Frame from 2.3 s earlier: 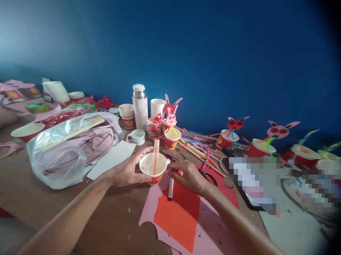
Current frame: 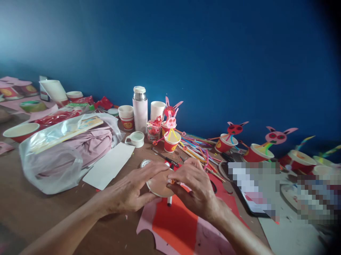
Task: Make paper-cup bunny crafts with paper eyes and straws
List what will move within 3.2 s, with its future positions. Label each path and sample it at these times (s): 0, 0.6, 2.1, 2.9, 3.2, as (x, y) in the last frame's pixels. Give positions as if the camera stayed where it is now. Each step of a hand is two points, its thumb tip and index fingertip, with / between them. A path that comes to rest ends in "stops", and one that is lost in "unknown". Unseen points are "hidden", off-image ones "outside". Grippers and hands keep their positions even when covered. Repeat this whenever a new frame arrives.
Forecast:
left hand: (158, 195)/(169, 168) (161, 194)/(167, 167) (143, 181)/(155, 177) stops
right hand: (170, 183)/(170, 181) (168, 182)/(169, 181) (163, 184)/(163, 186) (164, 183)/(163, 183) (164, 180)/(163, 179)

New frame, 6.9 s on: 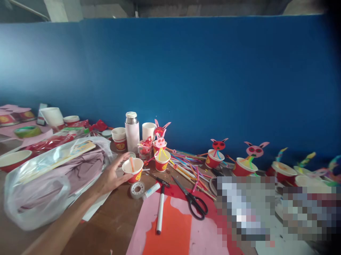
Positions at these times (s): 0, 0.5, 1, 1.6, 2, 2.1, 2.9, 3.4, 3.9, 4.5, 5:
white marker pen: (161, 209) (161, 209) (161, 209) (161, 209) (161, 209) (161, 209) (180, 210) (181, 207) (176, 214) (171, 224) (178, 213)
black marker cap: (163, 188) (163, 188) (163, 188) (163, 188) (163, 188) (163, 188) (174, 185) (176, 194) (169, 206) (162, 221) (170, 205)
white and blue glue stick: (152, 190) (152, 190) (152, 190) (157, 187) (145, 193) (143, 194) (117, 206) (117, 203) stops
orange craft sheet: (168, 228) (168, 228) (168, 228) (168, 228) (168, 228) (168, 228) (168, 228) (168, 228) outside outside (150, 248)
left hand: (131, 172)/(128, 153) (111, 172)/(114, 174) (145, 195)/(138, 206) (152, 191)/(162, 184) unknown

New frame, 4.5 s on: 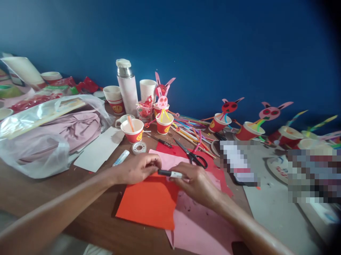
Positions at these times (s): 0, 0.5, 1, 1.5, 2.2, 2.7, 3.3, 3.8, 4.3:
white marker pen: (176, 175) (181, 168) (181, 169) (182, 169) (177, 172) (175, 171) (178, 170) stops
black marker cap: (165, 173) (172, 161) (172, 163) (172, 166) (166, 173) (165, 170) (168, 168) stops
orange craft sheet: (149, 201) (154, 192) (164, 180) (162, 180) (160, 180) (160, 183) stops
left hand: (157, 167)/(158, 171) (157, 160)/(159, 164) (158, 160)/(156, 163) unknown

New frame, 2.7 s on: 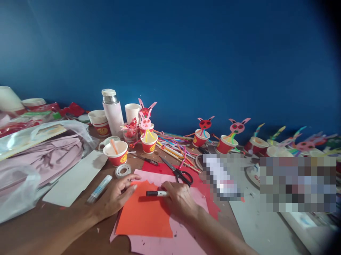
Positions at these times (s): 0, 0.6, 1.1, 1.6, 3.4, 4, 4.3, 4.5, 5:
white marker pen: (161, 193) (164, 192) (166, 191) (165, 192) (147, 252) (146, 252) (145, 251) (144, 251) (146, 243)
black marker cap: (152, 193) (155, 191) (156, 188) (155, 191) outside outside outside outside (133, 253)
white and blue glue stick: (100, 188) (100, 188) (100, 188) (100, 188) (100, 188) (100, 188) (101, 190) (107, 181) (105, 184)
left hand: (137, 184)/(141, 179) (135, 180)/(141, 178) (135, 179)/(140, 177) (136, 180)/(139, 181) (137, 184)/(143, 181) (102, 173)/(102, 178) (106, 181)/(105, 180) (118, 177)/(113, 175) (128, 176)/(123, 169)
right hand: (169, 195)/(164, 193) (169, 194)/(163, 192) (170, 194)/(163, 188) (171, 195)/(163, 189) (146, 239)/(142, 238) (144, 243)/(142, 239) (145, 242)/(142, 239) (145, 241)/(142, 241) (144, 238)/(144, 239)

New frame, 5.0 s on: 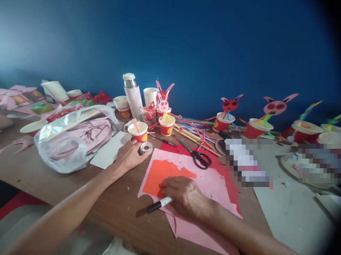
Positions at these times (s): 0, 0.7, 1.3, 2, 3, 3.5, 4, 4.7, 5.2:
white marker pen: (165, 202) (180, 176) (180, 176) (179, 175) (182, 175) (186, 174) (171, 172) (170, 175) (168, 183)
black marker cap: (155, 207) (175, 169) (173, 170) (173, 168) (174, 168) (180, 167) (162, 168) (160, 170) (156, 180)
small roll of clear tape: (146, 148) (154, 186) (150, 184) (156, 184) (156, 186) (155, 185) stops
left hand: (148, 152)/(143, 147) (154, 194)/(153, 179) (137, 174)/(144, 170) outside/(171, 205) (166, 241)/(164, 200) (168, 236)/(164, 200) (165, 223)/(164, 202) (149, 195)/(157, 186) (159, 183)/(159, 189)
right hand: (163, 198)/(163, 199) (173, 176)/(173, 183) (172, 177)/(172, 184) (170, 175)/(172, 182) (171, 175)/(172, 182) (174, 175)/(174, 178) (172, 174)/(173, 178) (171, 177)/(168, 180) (169, 187)/(169, 189)

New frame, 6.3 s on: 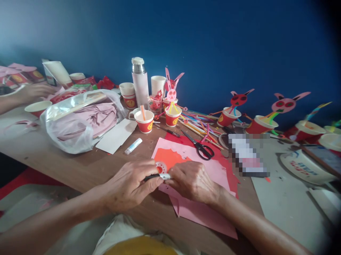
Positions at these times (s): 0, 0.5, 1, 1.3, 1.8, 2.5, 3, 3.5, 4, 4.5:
white marker pen: (165, 176) (192, 141) (185, 153) (183, 153) (175, 156) (173, 157) (174, 157) (171, 140) (156, 136) (142, 152)
black marker cap: (152, 177) (143, 159) (136, 145) (133, 138) stops
left hand: (159, 177)/(158, 184) (119, 157)/(123, 165) (139, 135)/(143, 133) (153, 156)/(156, 149) (159, 175)/(166, 165) (157, 180)/(164, 162) (163, 223)/(168, 181) (167, 219)/(168, 183) (169, 211)/(169, 183) (169, 207)/(169, 184)
right hand: (166, 181)/(174, 179) (194, 151)/(194, 154) (186, 156)/(185, 157) (184, 156)/(184, 157) (176, 158)/(180, 162) (174, 159)/(180, 164) (176, 159)/(179, 163) (179, 150)/(172, 143) (148, 141)/(149, 145) (138, 154)/(148, 160)

